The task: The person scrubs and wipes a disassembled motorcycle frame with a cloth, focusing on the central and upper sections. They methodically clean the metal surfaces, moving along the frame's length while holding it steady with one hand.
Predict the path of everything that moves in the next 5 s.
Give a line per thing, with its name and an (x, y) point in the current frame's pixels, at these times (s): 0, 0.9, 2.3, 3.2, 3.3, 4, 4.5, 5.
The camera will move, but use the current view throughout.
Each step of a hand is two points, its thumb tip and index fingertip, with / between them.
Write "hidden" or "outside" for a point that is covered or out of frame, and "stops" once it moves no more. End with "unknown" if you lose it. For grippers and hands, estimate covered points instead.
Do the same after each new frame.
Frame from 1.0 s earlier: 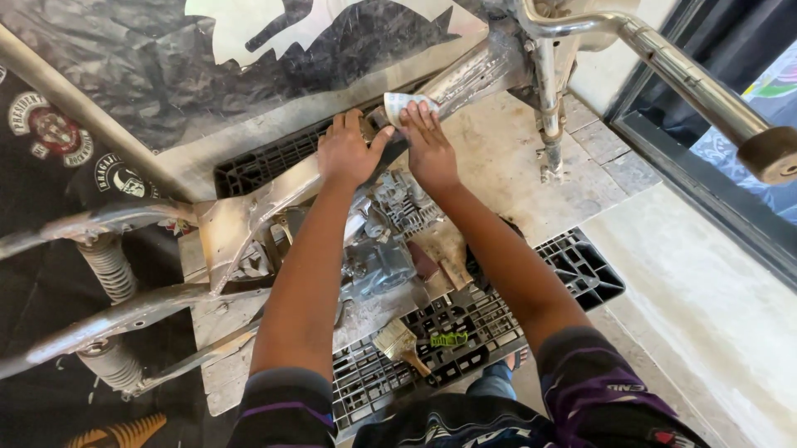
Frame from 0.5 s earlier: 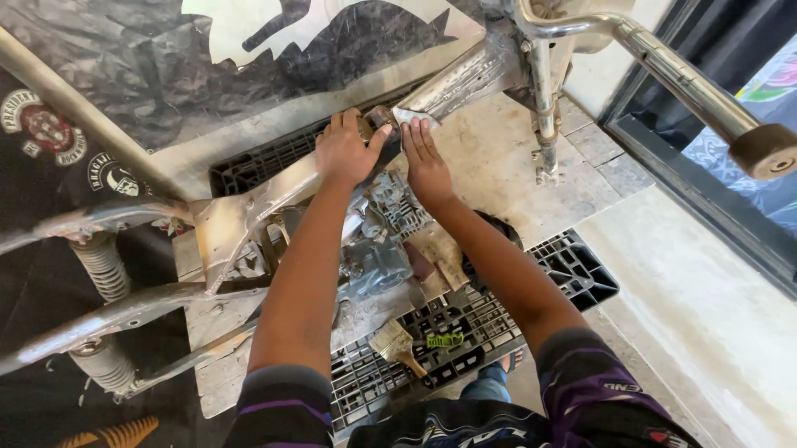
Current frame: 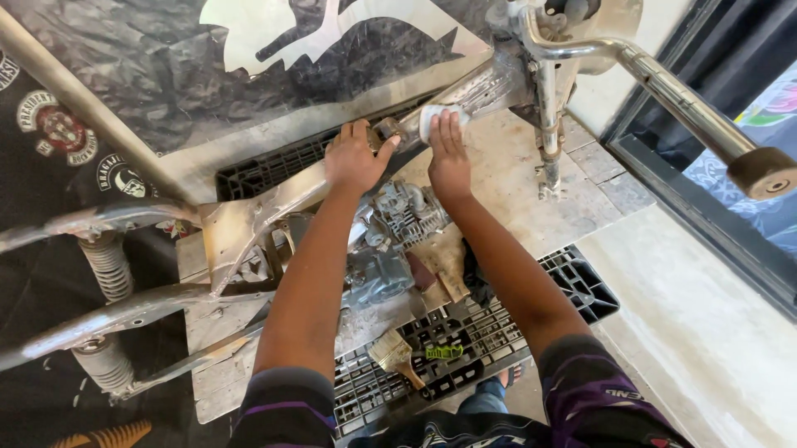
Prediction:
small white cloth: (440, 119) (497, 78) (478, 93) (437, 123) (463, 103) (516, 73) (519, 77) (521, 81)
right hand: (436, 141)/(433, 119) (484, 110)/(488, 75) (475, 117)/(469, 91) (444, 142)/(428, 124) (468, 123)/(457, 100) (509, 100)/(515, 69) (513, 108)/(524, 78) (513, 100)/(525, 75)

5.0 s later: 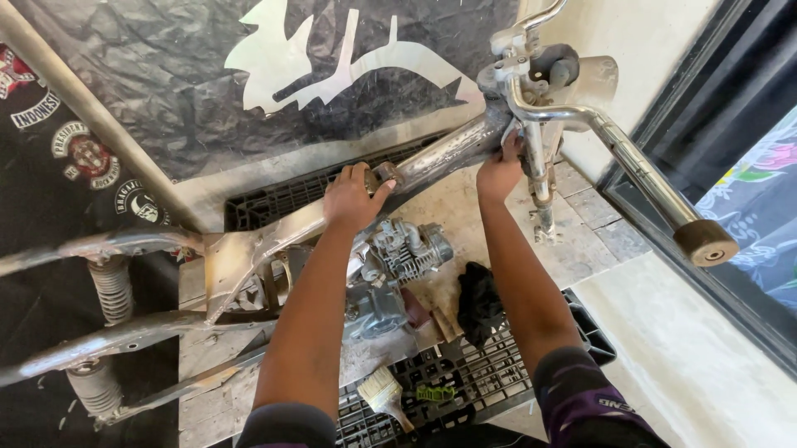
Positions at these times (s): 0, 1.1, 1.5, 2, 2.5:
small white cloth: (512, 133) (498, 140) (484, 148) (511, 142) (497, 146)
right hand: (504, 149)/(515, 128) (490, 165)/(498, 132) (478, 174)/(484, 142) (501, 165)/(508, 142) (492, 170)/(498, 144)

